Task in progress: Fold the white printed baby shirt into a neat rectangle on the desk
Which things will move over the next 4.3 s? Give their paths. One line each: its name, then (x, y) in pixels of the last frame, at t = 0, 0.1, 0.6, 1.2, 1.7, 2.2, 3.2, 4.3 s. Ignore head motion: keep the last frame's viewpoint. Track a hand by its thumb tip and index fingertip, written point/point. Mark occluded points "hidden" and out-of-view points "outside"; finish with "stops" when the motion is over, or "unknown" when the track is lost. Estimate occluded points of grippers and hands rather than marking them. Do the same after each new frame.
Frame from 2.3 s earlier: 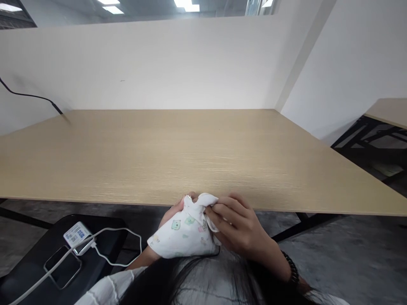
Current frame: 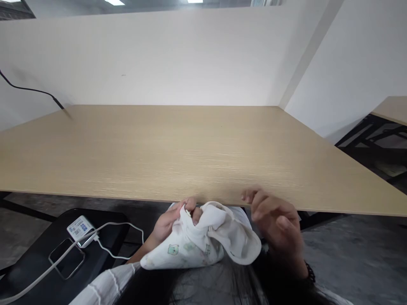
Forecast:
white printed baby shirt: (202, 237) (201, 234) (204, 243) (214, 258) (218, 244) (226, 192) (210, 167) (211, 170)
left hand: (182, 205)/(184, 215) (182, 202)/(183, 211) (176, 213)/(176, 223) (178, 250)/(178, 274) (198, 234)/(211, 218) (166, 153)/(151, 172) (179, 143)/(172, 144) (209, 150)/(208, 149)
right hand: (271, 230)/(250, 225) (243, 240)/(237, 221) (258, 267)/(243, 261) (224, 221)/(213, 216) (251, 194)/(247, 195) (299, 161)/(293, 165) (228, 144)/(232, 145) (213, 150)/(214, 150)

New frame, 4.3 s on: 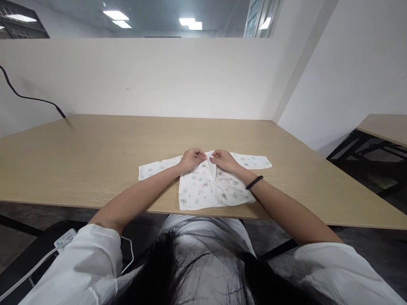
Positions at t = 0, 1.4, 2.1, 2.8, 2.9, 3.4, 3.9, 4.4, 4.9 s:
left hand: (207, 161)/(206, 160) (204, 163)/(203, 161) (202, 169)/(201, 170) (203, 172)/(202, 174) (203, 170)/(202, 174) (202, 172)/(201, 172) (204, 174)/(196, 174) (206, 184)/(203, 183) (206, 185)/(202, 183)
right hand: (211, 161)/(212, 161) (210, 161)/(209, 164) (211, 169)/(210, 171) (207, 172)/(207, 172) (206, 172)/(207, 172) (208, 170)/(209, 171) (203, 182)/(216, 177) (209, 183)/(220, 179) (212, 183)/(213, 183)

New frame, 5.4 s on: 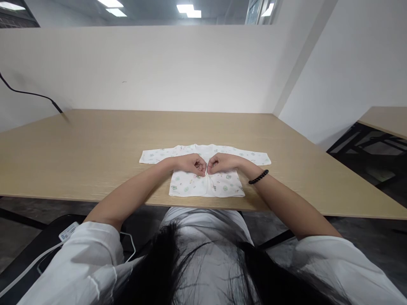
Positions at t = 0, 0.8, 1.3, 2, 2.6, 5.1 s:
white printed baby shirt: (207, 172) (207, 173) (207, 173) (207, 173) (206, 173) (205, 155)
left hand: (205, 178)/(201, 176) (205, 178)/(202, 177) (204, 178)/(203, 177) (205, 178)/(203, 177) (204, 178)/(203, 178) (155, 150)/(149, 151)
right hand: (211, 175)/(210, 175) (210, 176)/(214, 176) (210, 177)/(216, 173) (210, 177)/(211, 176) (209, 177)/(215, 174) (258, 157)/(263, 153)

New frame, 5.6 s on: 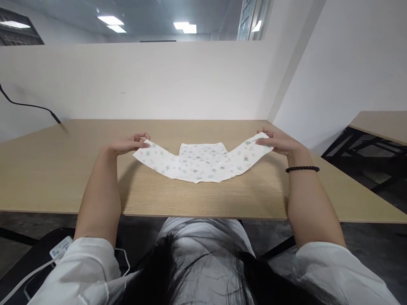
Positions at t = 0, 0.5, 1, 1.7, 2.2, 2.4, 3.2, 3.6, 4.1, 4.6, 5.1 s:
white printed baby shirt: (202, 164) (202, 164) (201, 164) (203, 163) (205, 196) (207, 206) (205, 183) stops
left hand: (151, 148)/(150, 146) (174, 141)/(181, 135) (186, 166)/(189, 159) (183, 195)/(191, 171) (166, 221)/(184, 203) (165, 215)/(179, 213) (179, 184)/(179, 177) (178, 181)/(172, 166) (182, 186)/(180, 174) (190, 195)/(182, 174) (198, 206)/(194, 181)
right hand: (254, 146)/(253, 140) (213, 151)/(214, 145) (205, 170)/(208, 168) (226, 184)/(219, 167) (250, 227)/(233, 201) (249, 220)/(238, 213) (234, 186)/(234, 178) (233, 180)/(231, 177) (230, 183)/(233, 169) (224, 185)/(229, 172) (222, 188)/(229, 174)

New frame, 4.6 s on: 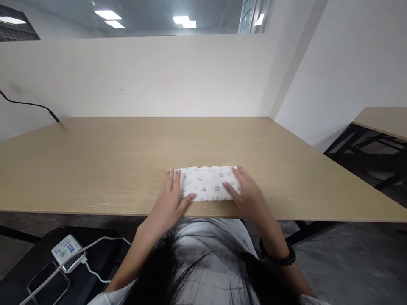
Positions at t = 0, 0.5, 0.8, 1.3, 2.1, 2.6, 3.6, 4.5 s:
white printed baby shirt: (207, 184) (207, 184) (207, 184) (207, 184) (206, 198) (208, 269) (210, 272) (210, 244)
left hand: (191, 195)/(182, 173) (200, 206)/(195, 181) (205, 226)/(207, 192) (178, 221)/(181, 195) (166, 212)/(172, 211) (146, 291)/(157, 295) (207, 258)/(205, 268) (174, 199)/(175, 212)
right hand: (226, 185)/(231, 171) (223, 188)/(231, 173) (218, 199)/(219, 180) (239, 221)/(233, 189) (248, 210)/(243, 207) (259, 272)/(243, 283) (213, 257)/(209, 258) (282, 270)/(267, 264)

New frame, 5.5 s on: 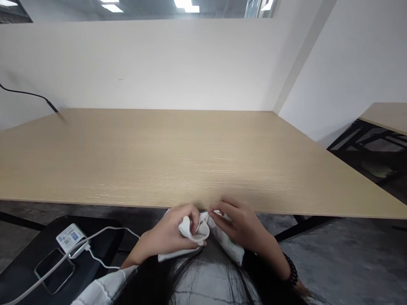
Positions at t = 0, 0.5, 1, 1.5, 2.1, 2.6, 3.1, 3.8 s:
white printed baby shirt: (205, 232) (200, 225) (197, 226) (218, 247) (208, 243) (201, 235) (204, 240) (210, 186)
left hand: (207, 243)/(194, 229) (191, 204)/(192, 212) (191, 199)/(187, 208) (196, 284)/(206, 276) (174, 234)/(204, 265) unknown
right hand: (214, 214)/(210, 214) (213, 216)/(210, 212) (209, 228)/(205, 228) (267, 223)/(254, 219) (233, 241)/(217, 224) (238, 246)/(218, 219) (246, 222)/(242, 226) (254, 128)/(263, 139)

